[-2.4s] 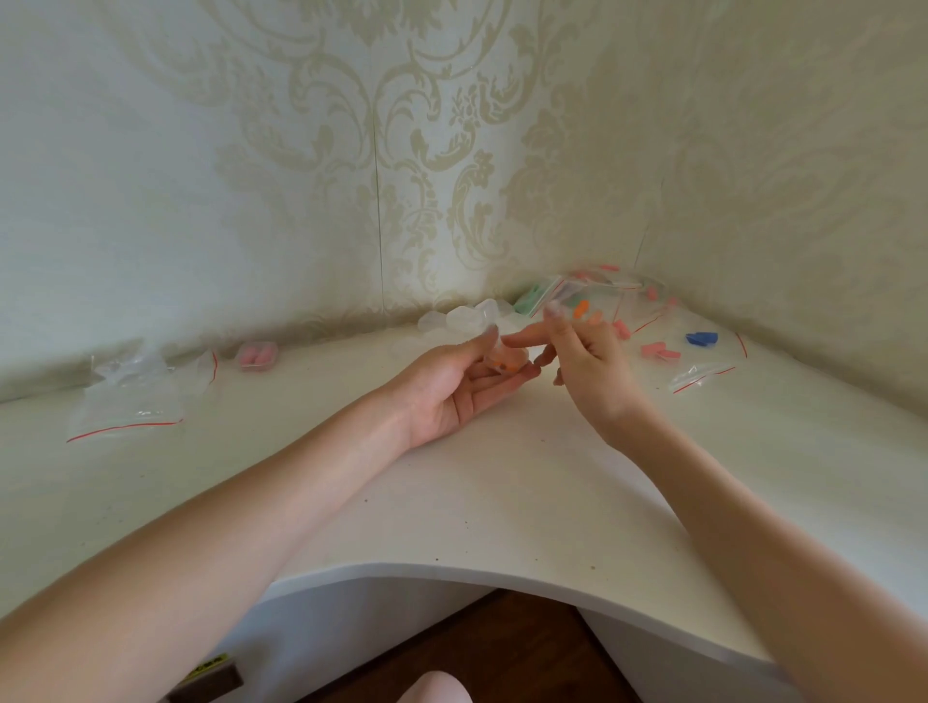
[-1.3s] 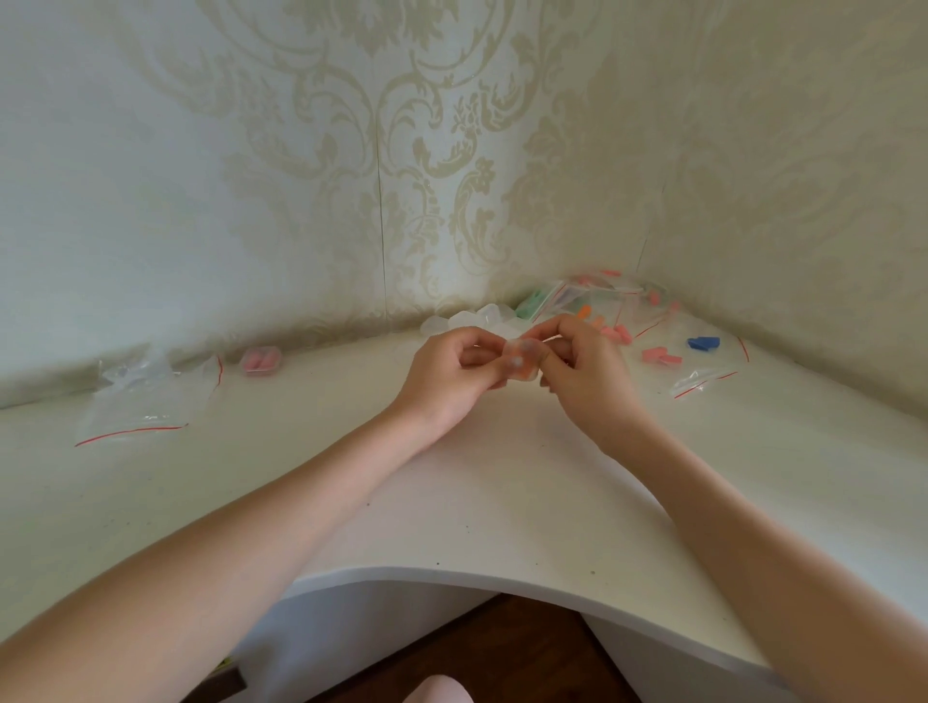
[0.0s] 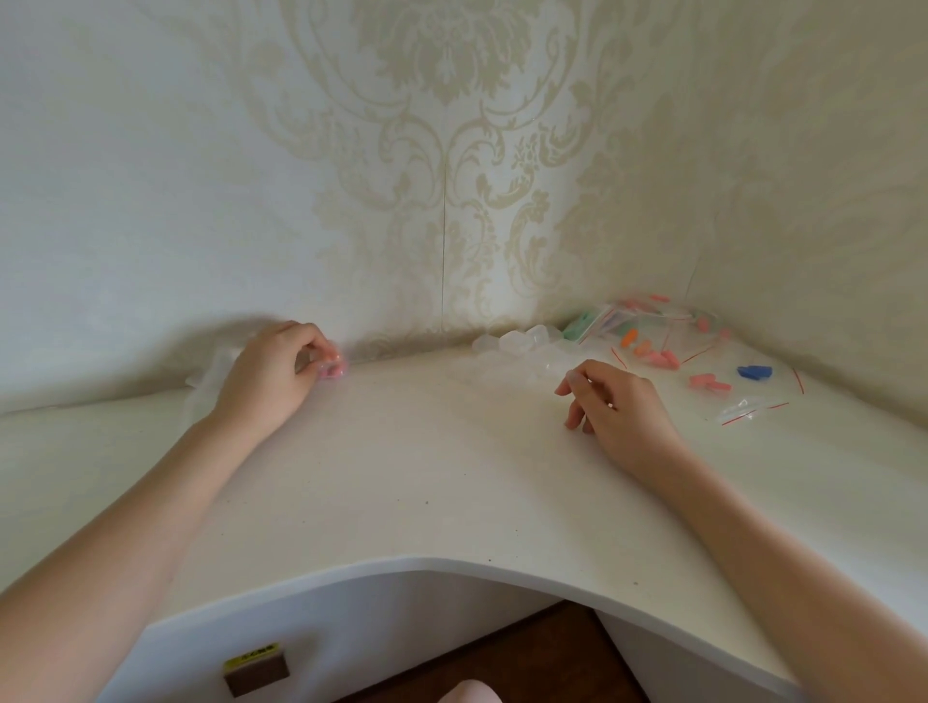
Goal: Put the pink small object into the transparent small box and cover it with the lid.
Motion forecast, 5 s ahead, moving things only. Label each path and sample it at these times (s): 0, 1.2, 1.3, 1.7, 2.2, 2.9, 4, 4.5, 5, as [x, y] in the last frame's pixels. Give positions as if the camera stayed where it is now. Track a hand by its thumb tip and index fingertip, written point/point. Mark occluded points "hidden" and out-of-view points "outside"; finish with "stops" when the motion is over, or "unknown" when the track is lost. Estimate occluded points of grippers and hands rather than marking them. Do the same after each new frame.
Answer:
clear zip bag with red strip: [729, 399] [719, 352] [641, 355] [583, 373] [604, 360] [599, 372] [605, 381] [599, 369] [601, 339]
pair of pink earplugs: [709, 383] [698, 348] [624, 360] [555, 392] [573, 376] hidden hidden hidden [579, 343]
left hand: [322, 364]/[330, 362] [595, 385]/[594, 373] [613, 366]/[593, 346] [550, 340]/[555, 351] [555, 336]/[564, 370] [594, 350]/[594, 366] [597, 362]/[591, 384] [571, 358]/[569, 381] [616, 377]/[598, 392]
right hand: [571, 371]/[560, 396] [714, 357]/[721, 350] [662, 343]/[654, 358] [610, 360]/[600, 362] [638, 340]/[629, 355] [585, 374]/[622, 384] [610, 356]/[613, 376] [617, 353]/[626, 352] [616, 383]/[603, 365]

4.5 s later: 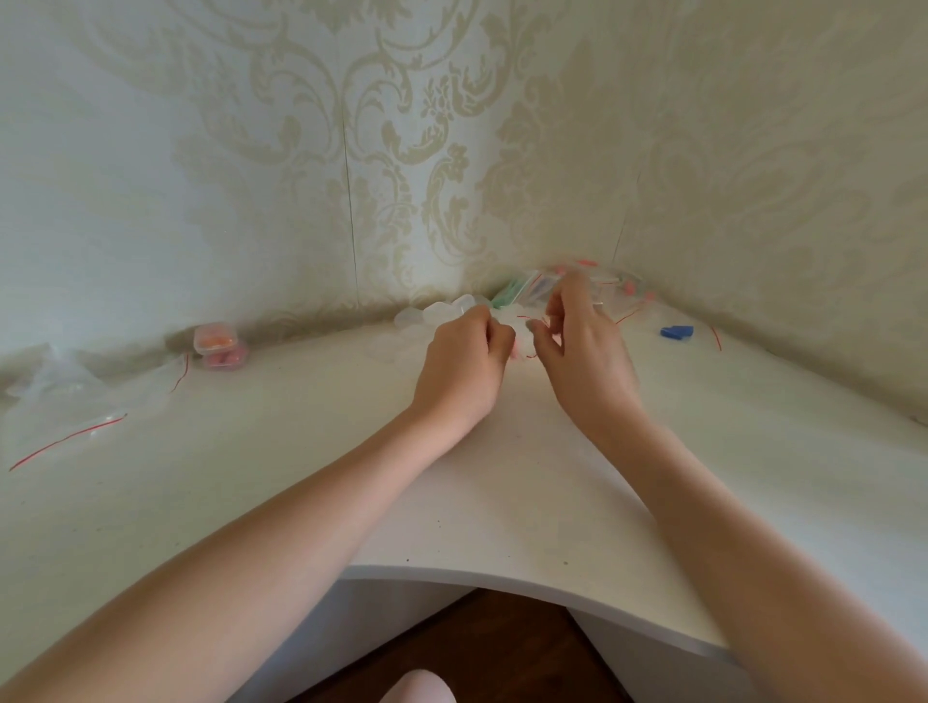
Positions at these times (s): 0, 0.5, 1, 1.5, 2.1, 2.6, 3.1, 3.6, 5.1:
clear zip bag with red strip: [521, 336] [523, 304] [526, 315] [523, 327] [527, 322] [535, 322] [512, 318] [469, 312] [155, 391]
pair of pink earplugs: hidden [500, 309] [494, 316] [498, 330] [498, 323] [504, 327] [509, 329] [527, 320] [528, 358]
left hand: [497, 327]/[494, 351] [543, 344]/[524, 361] [472, 306]/[492, 314] [480, 303]/[479, 306] [485, 305]/[474, 307] [497, 317]/[478, 306] [470, 317]/[451, 304] [410, 304]/[423, 273] [432, 378]/[433, 333]
right hand: [544, 318]/[552, 316] [545, 350]/[532, 333] [516, 313]/[502, 280] [524, 342]/[489, 307] [501, 337]/[492, 297] [506, 334]/[505, 329] [505, 326]/[510, 341] [523, 322]/[534, 336] [530, 357]/[514, 361]

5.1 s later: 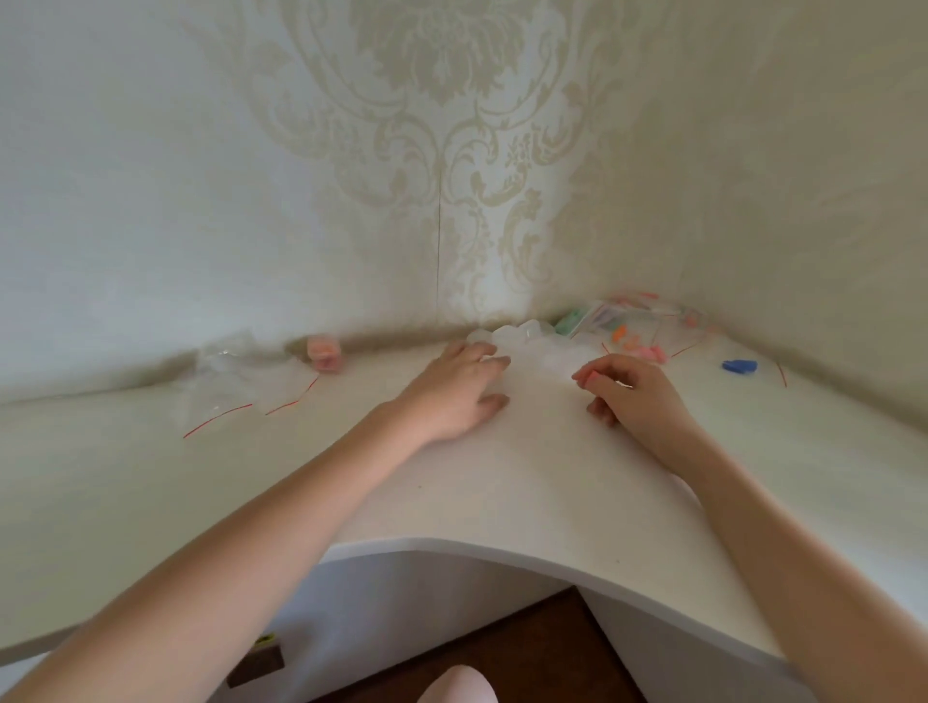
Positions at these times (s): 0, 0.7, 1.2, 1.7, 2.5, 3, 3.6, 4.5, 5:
pair of pink earplugs: [590, 380] hidden hidden hidden hidden hidden [537, 377] hidden hidden
small clear lidded box: hidden [538, 374] [546, 379] [550, 368] [552, 395] [529, 388] [536, 393] stops
left hand: [502, 392]/[504, 353] [537, 399]/[564, 338] [547, 387]/[551, 356] [556, 386]/[544, 348] [553, 404]/[564, 388] [529, 375]/[502, 365] [540, 381]/[543, 375] [540, 389]/[545, 369] [535, 391]/[542, 360]
right hand: [593, 379]/[577, 382] [543, 363]/[545, 382] [539, 380]/[548, 366] [563, 350]/[553, 372] [562, 352]/[578, 387] [577, 349]/[582, 353] [539, 371]/[536, 374] [542, 382]/[524, 367] [544, 378]/[531, 374]

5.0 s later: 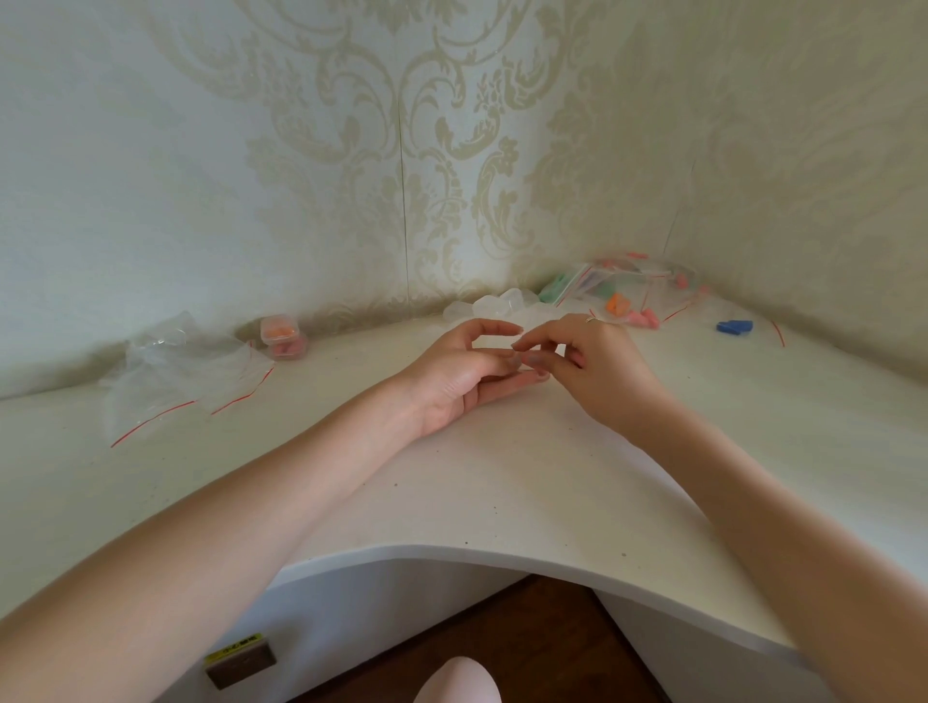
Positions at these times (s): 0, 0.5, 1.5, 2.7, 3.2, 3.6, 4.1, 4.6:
pair of pink earplugs: hidden [531, 365] [515, 347] [507, 352] [515, 354] [496, 345] hidden hidden
small clear lidded box: [523, 362] [527, 365] [520, 359] [514, 356] [517, 350] [495, 342] hidden hidden
left hand: [519, 367]/[525, 332] [531, 365]/[534, 335] [525, 345]/[511, 345] [508, 349]/[516, 333] [487, 322]/[502, 334] [502, 346]/[474, 315] [338, 324]/[360, 308] [332, 335]/[354, 312]
right hand: [528, 352]/[513, 349] [532, 344]/[539, 353] [529, 329]/[532, 341] [519, 349]/[509, 346] [550, 311]/[517, 319] [556, 312]/[552, 303] [556, 320]/[548, 311] [595, 328]/[577, 320]

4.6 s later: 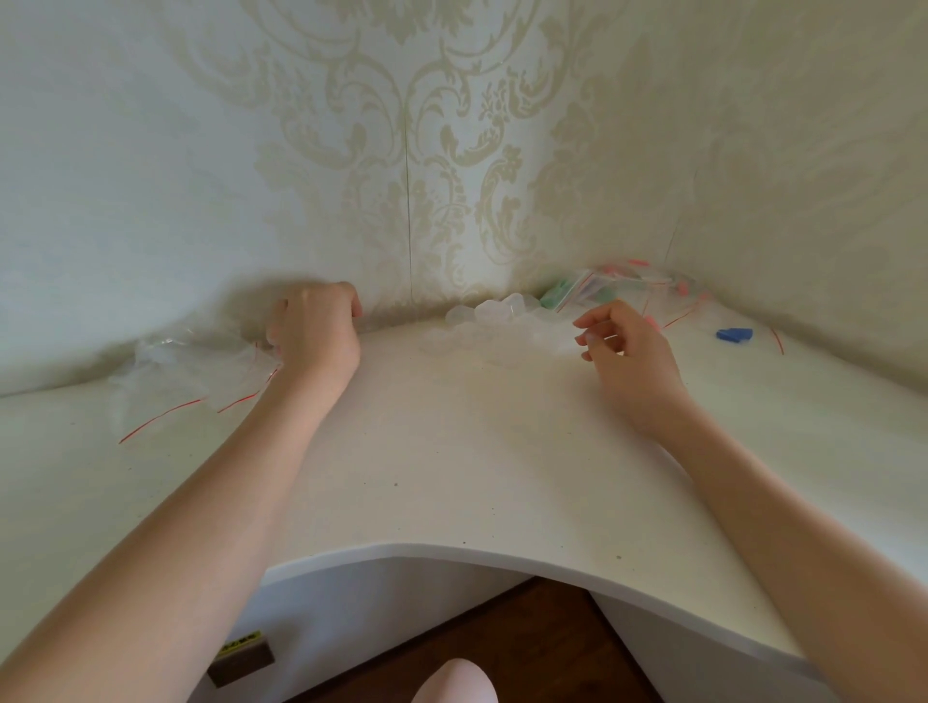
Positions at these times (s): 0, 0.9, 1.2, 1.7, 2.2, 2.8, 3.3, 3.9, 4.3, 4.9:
clear zip bag with red strip: hidden [624, 304] [562, 328] [546, 343] [551, 348] [583, 349] [553, 330] [562, 342] [564, 350] [556, 355]
pair of pink earplugs: [652, 323] [634, 310] [570, 335] [545, 364] [526, 380] hidden hidden hidden hidden hidden
left hand: [336, 337]/[358, 314] [524, 347]/[522, 331] [569, 328]/[570, 336] [531, 322]/[518, 302] [537, 329]/[531, 322] [602, 360]/[573, 347] [545, 324]/[553, 332] [556, 325]/[552, 336] [550, 336]/[555, 347] [546, 333]/[548, 362]
right hand: [595, 334]/[578, 325] [655, 298]/[639, 288] [576, 320]/[584, 307] [558, 366]/[540, 334] [587, 342]/[576, 346] [584, 330]/[619, 335] [561, 332]/[558, 309] [565, 337]/[555, 331] [557, 343]/[572, 353] [568, 342]/[574, 368]

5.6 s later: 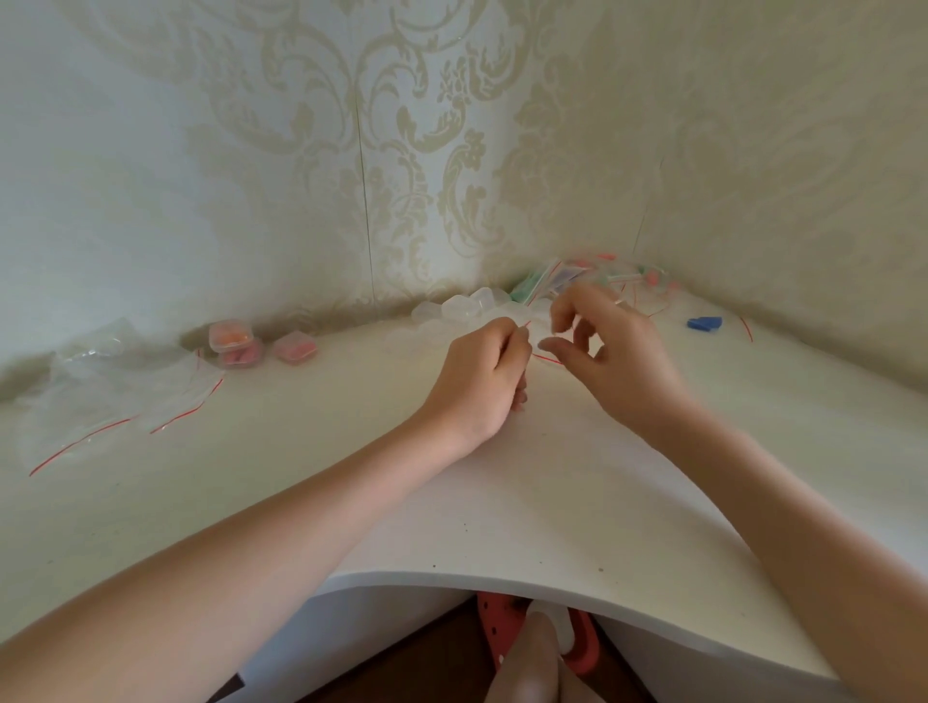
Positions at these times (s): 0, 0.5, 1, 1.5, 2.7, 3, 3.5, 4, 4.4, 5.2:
clear zip bag with red strip: [536, 348] [552, 336] [553, 322] [551, 342] [168, 377] [158, 383] [174, 386] stops
pair of pink earplugs: hidden [515, 315] [519, 316] [520, 349] [536, 355] [536, 360] hidden hidden hidden [568, 333]
small clear lidded box: hidden hidden hidden hidden hidden hidden hidden hidden [526, 341] [519, 324]
left hand: [520, 324]/[514, 366] [552, 334]/[551, 365] [503, 311]/[500, 315] [507, 322]/[508, 333] [61, 346]/[80, 336] [32, 385]/[63, 367] [483, 357]/[487, 331] [483, 349]/[492, 313] [496, 362]/[547, 297] [523, 314]/[530, 325]
right hand: [548, 341]/[557, 335] [537, 358]/[520, 320] [565, 341]/[514, 287] [521, 342]/[513, 340] [549, 357]/[514, 359] [555, 365]/[532, 379] [538, 315]/[523, 336] [542, 314]/[532, 324] [500, 348]/[507, 336] [509, 332]/[516, 298]

